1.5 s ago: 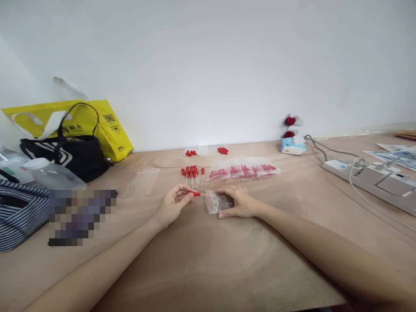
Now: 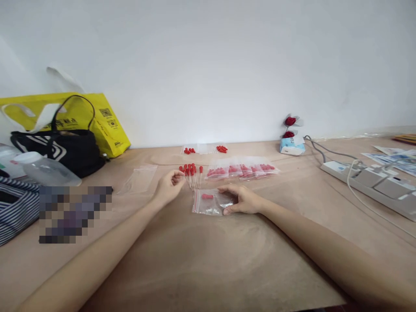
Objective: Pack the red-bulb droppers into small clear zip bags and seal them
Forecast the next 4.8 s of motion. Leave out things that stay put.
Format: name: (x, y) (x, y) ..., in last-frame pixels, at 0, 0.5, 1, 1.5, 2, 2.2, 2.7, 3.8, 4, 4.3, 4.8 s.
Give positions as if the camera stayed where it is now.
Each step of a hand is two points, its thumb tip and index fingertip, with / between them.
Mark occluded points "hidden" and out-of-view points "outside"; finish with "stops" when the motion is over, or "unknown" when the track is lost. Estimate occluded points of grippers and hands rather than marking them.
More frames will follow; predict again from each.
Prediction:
red-bulb dropper: (183, 176) (182, 176) (171, 193) (193, 199) (210, 202) (210, 204) stops
red-bulb dropper: hidden hidden (186, 180) (186, 180) (186, 180) (186, 180) (186, 180) (181, 194) (184, 199) (179, 193) (182, 193)
left hand: (186, 180)/(184, 177) (180, 169)/(177, 168) (162, 186)/(158, 185) (182, 197)/(178, 195) (207, 203)/(203, 204) (201, 204)/(198, 205) (188, 167)/(185, 168) (173, 184)/(168, 184) (175, 187)/(172, 187) (168, 184)/(164, 183) (170, 186)/(166, 185)

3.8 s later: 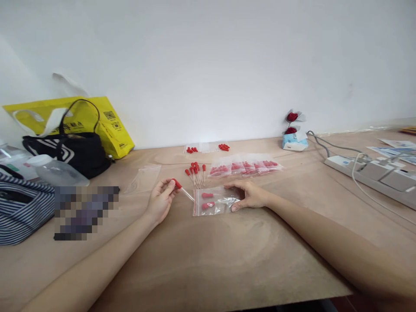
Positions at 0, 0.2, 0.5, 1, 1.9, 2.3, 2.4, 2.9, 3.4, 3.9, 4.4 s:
red-bulb dropper: (185, 192) (188, 196) (183, 190) (186, 190) (214, 197) hidden hidden hidden hidden hidden hidden
red-bulb dropper: hidden hidden hidden (190, 177) (190, 177) (190, 177) (190, 177) (183, 172) (183, 193) (180, 192) (194, 198)
left hand: (176, 181)/(172, 182) (179, 185)/(175, 184) (172, 182)/(168, 181) (174, 183)/(170, 183) (199, 197)/(195, 192) (191, 165)/(189, 166) (194, 163)/(192, 165) (182, 159)/(179, 164) (173, 180)/(169, 184) (168, 179)/(164, 182) (183, 196)/(179, 194)

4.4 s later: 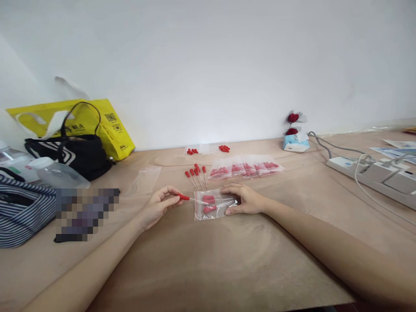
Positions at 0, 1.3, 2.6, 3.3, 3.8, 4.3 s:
red-bulb dropper: (191, 180) (191, 180) (189, 193) (201, 200) (214, 201) hidden
left hand: (183, 198)/(179, 197) (188, 180)/(186, 181) (180, 186)/(176, 186) (189, 201)/(182, 199) (203, 204)/(201, 199) (205, 199)/(201, 198)

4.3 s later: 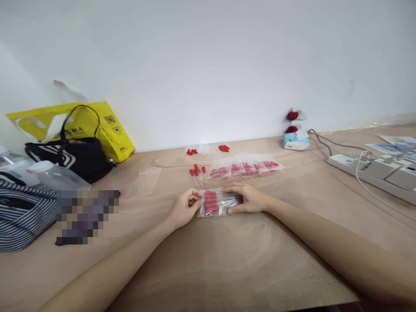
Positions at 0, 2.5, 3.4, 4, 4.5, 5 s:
small clear zip bag: (218, 203) (166, 181) stops
small clear zip bag: (146, 182) (148, 179) (229, 187) (222, 203) stops
left hand: (205, 200)/(200, 198) (149, 172)/(148, 172) (206, 176)/(200, 181) (214, 204)/(209, 192) (209, 204)/(216, 187) (211, 205)/(219, 189)
right hand: (230, 216)/(222, 193) (228, 217)/(219, 193) (238, 178)/(229, 170) (219, 226)/(213, 190) (221, 224)/(214, 187) (225, 226)/(214, 190)

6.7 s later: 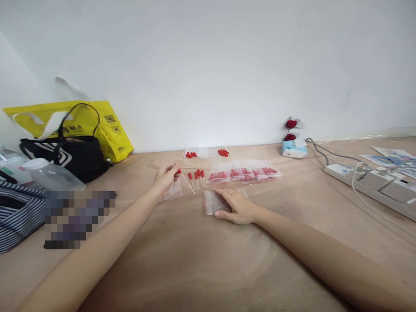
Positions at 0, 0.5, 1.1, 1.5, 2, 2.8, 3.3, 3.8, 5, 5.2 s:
red-bulb dropper: (186, 181) (205, 197) (219, 202) (221, 199) stops
red-bulb dropper: (192, 183) (192, 183) (192, 183) (194, 183) (183, 187) (209, 205) (222, 207) stops
red-bulb dropper: (197, 182) (197, 182) (197, 182) (197, 182) (197, 182) (197, 182) (197, 182) hidden (194, 196) (192, 195)
left hand: (182, 164)/(180, 171) (197, 195)/(193, 196) (210, 201)/(210, 203) (193, 176)/(191, 176) (175, 170)/(171, 168) (202, 207)/(202, 201) (203, 199)/(200, 197) unknown

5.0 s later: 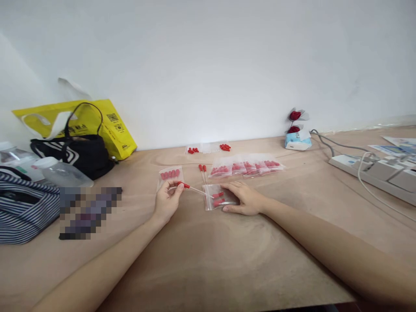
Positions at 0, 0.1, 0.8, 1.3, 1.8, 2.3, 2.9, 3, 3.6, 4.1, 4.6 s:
red-bulb dropper: (196, 190) (194, 188) (194, 187) (219, 199) hidden hidden hidden hidden hidden hidden hidden
red-bulb dropper: (202, 175) (202, 175) (202, 175) (202, 175) (202, 175) (197, 172) (191, 188) (191, 189) (194, 191) (213, 200) (220, 204)
left hand: (186, 185)/(180, 183) (184, 184)/(178, 183) (185, 184)/(179, 183) (210, 196)/(212, 195) (198, 171)/(196, 171) (196, 158)/(195, 158) (179, 178)/(176, 177) (181, 179)/(177, 178) (187, 186)/(180, 185) (206, 205)/(206, 201) (212, 208)/(210, 205)
right hand: (225, 212)/(219, 187) (225, 211)/(219, 187) (225, 212)/(219, 187) (227, 213)/(221, 179) (229, 212)/(223, 184) (228, 211)/(223, 184) (228, 211)/(223, 185) (228, 211)/(223, 185) (229, 211)/(223, 184) (227, 211)/(223, 184) (224, 217)/(219, 188)

